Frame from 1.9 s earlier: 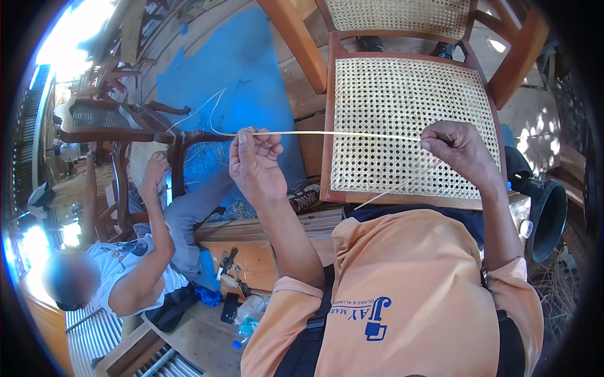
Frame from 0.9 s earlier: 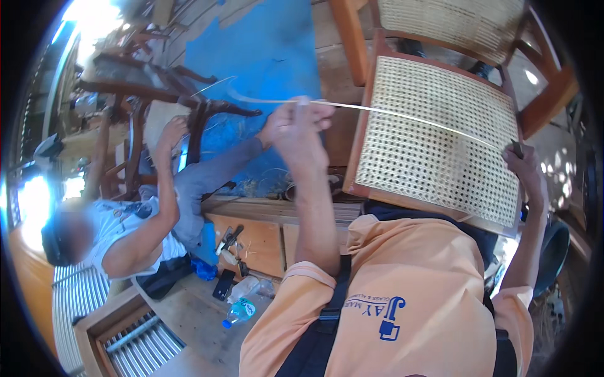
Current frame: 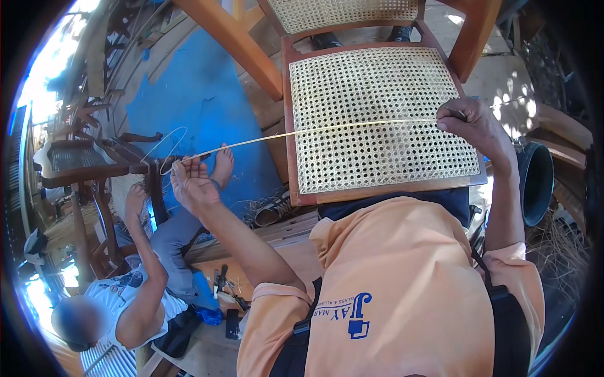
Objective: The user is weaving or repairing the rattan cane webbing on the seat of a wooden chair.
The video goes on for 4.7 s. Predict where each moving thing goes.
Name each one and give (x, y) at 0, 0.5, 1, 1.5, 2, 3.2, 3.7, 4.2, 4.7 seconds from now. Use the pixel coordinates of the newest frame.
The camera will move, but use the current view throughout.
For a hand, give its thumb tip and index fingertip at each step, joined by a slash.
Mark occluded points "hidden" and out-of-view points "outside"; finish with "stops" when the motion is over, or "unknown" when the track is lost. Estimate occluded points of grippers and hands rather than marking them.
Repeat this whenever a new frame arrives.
long thin rattan strand: (241, 143) (260, 97) (287, 114) (271, 114) (248, 126) (247, 152) (298, 115) (267, 171) (239, 145)
dark-handled knife: (457, 115) (430, 123) (409, 137) (432, 127) hidden (430, 140) (434, 136) (431, 129) (345, 129)
left hand: (173, 163)/(179, 160) (298, 135)/(302, 131) (334, 130)/(343, 121) (313, 131)/(316, 121) (305, 136)/(307, 126) (213, 153)/(215, 149) (265, 149)/(267, 145) (336, 141)/(331, 134) (308, 138)/(305, 132)
right hand: (442, 123)/(445, 125) (412, 132)/(415, 131) (394, 143)/(395, 141) (407, 131)/(404, 129) (407, 142)/(405, 138) (417, 151)/(418, 154) (420, 150)/(423, 153) (414, 96)/(413, 108) (317, 111)/(319, 113)

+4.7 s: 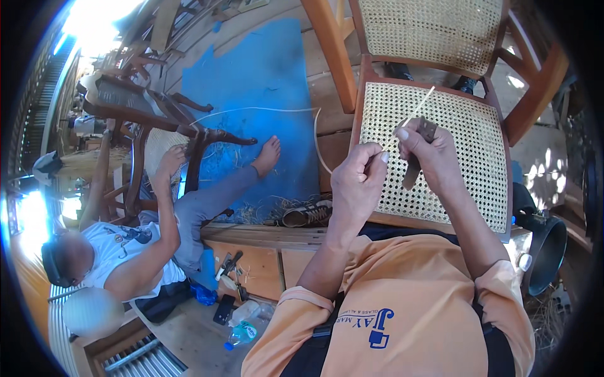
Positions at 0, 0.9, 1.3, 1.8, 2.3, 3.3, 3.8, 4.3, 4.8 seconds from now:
long thin rattan strand: (316, 141) (314, 152) (301, 175) (310, 165) (310, 179) (305, 167) (283, 163) (287, 234) (288, 262)
dark-handled knife: (417, 158) (440, 149) (420, 151) (421, 167) (415, 142) (441, 157) (448, 169) (448, 167) (451, 163)
left hand: (382, 156)/(380, 150) (395, 164)/(390, 154) (378, 164)/(378, 160) (376, 160)/(380, 155) (370, 151)/(371, 149) (347, 158)/(348, 152) (318, 162)/(318, 153) (332, 163)/(335, 157) (372, 167)/(373, 166)
right hand: (399, 135)/(398, 137) (435, 107)/(431, 115) (404, 124)/(403, 130) (409, 147)/(404, 135) (397, 119)/(393, 117) (429, 121)/(423, 119) (445, 136)/(439, 137) (442, 133)/(442, 144) (446, 132)/(447, 143)

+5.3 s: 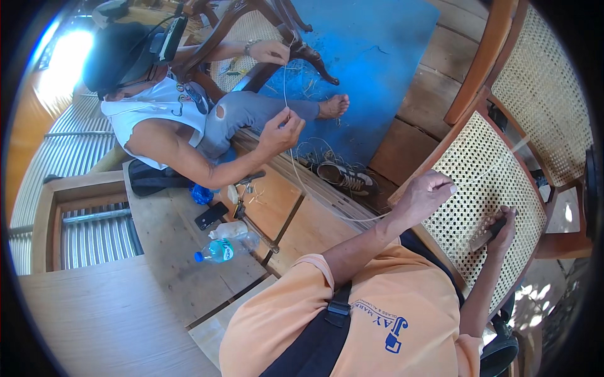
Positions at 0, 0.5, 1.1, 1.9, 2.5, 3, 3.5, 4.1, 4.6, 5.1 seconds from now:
long thin rattan strand: (330, 209) (340, 194) (349, 159) (343, 180) (347, 189) (345, 191) (346, 202) (336, 199) (338, 193) (341, 186)
dark-handled knife: (490, 233) (481, 230) (479, 233) (475, 241) hidden hidden (484, 235) (488, 232) (490, 233) (494, 235)
left hand: (452, 190)/(449, 189) (460, 209)/(463, 206) (467, 216)/(467, 212) (456, 209)/(461, 206) (454, 208)/(458, 205) (453, 209)/(457, 206) (449, 204)/(450, 198) (431, 179)/(434, 173) (431, 185)/(433, 179) (432, 189)/(433, 185)
right hand: (508, 207)/(501, 207) (494, 205)/(490, 198) (486, 210)/(482, 210) (475, 218)/(473, 218) (473, 218)/(472, 218) (478, 218)/(475, 217) (499, 206)/(494, 205) (508, 203)/(502, 201) (511, 206)/(505, 204) (514, 209)/(509, 207)

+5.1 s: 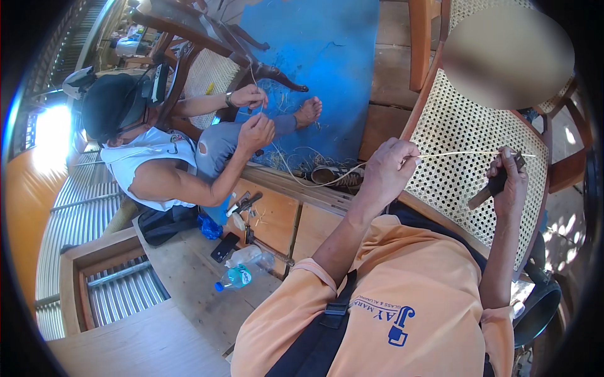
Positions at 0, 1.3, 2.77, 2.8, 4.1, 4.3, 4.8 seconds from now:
long thin rattan strand: (326, 185) (322, 188) (345, 215) (353, 215) (349, 210) (358, 222) (354, 219)
dark-handled knife: (494, 185) (494, 185) (518, 204) (521, 207) (519, 204) (520, 204) (523, 215)
left hand: (414, 160)/(414, 155) (413, 165)/(413, 162) (263, 111)/(264, 111) (265, 109)/(265, 109) (283, 109)/(280, 106) (283, 110)/(280, 108) (285, 115)/(283, 113)
right hand: (506, 150)/(501, 151) (504, 151)/(499, 156) (530, 171)/(529, 174) (531, 173)/(530, 176) (530, 171)/(529, 175) (531, 172)/(531, 175) (532, 179)/(533, 181)

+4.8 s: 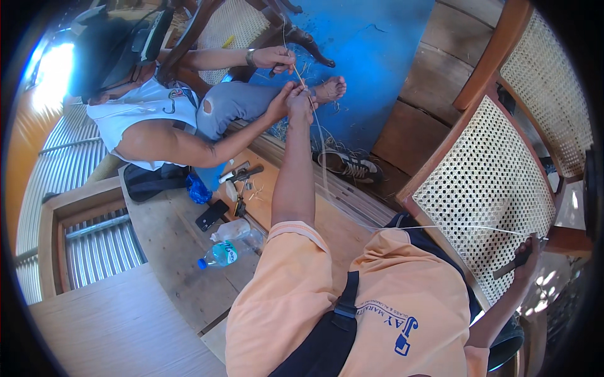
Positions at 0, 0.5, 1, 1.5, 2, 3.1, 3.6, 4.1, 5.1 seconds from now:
long thin rattan strand: (359, 221) (355, 221) (365, 220) (340, 203) (363, 210) (384, 220) (350, 225) (331, 170) (324, 165)
dark-handled knife: (515, 262) (509, 260) (509, 259) (510, 259) (510, 259) (510, 256) (504, 257) (499, 254) (496, 247)
left hand: (308, 88)/(306, 85) (313, 98)/(313, 97) (306, 99)/(304, 100) (299, 102)/(301, 102) (301, 104)/(298, 101) (341, 137)/(320, 124) (497, 228)/(497, 220) (447, 176)/(449, 173) (441, 173)/(442, 171)
right hand: (534, 233)/(534, 235) (524, 233)/(522, 239) (524, 233)/(521, 239) (524, 233)/(521, 238) (525, 232)/(522, 239) (524, 231)/(521, 236) (524, 227)/(519, 226) (520, 227)/(515, 226) (516, 223)/(507, 221)

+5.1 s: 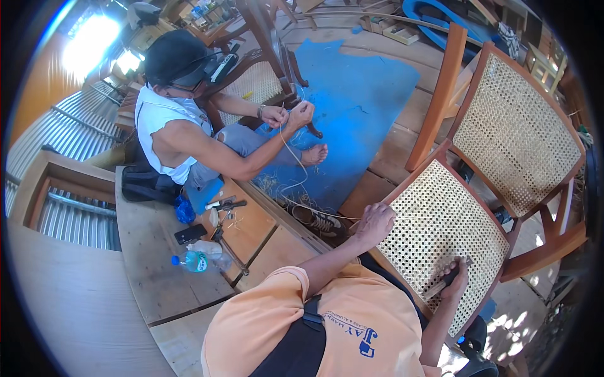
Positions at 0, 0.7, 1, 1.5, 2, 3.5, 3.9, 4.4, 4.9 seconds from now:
long thin rattan strand: (297, 203) (316, 184) (319, 152) (322, 157) (309, 165) (271, 219) (276, 216) (276, 218) (293, 188)
left hand: (391, 217)/(392, 216) (354, 191)/(354, 189) (359, 201)/(358, 198) (363, 205)/(362, 203) (364, 205)/(362, 203) (335, 200)/(333, 198) (341, 203)/(340, 201) (339, 201)/(338, 199) (334, 195)/(335, 194)

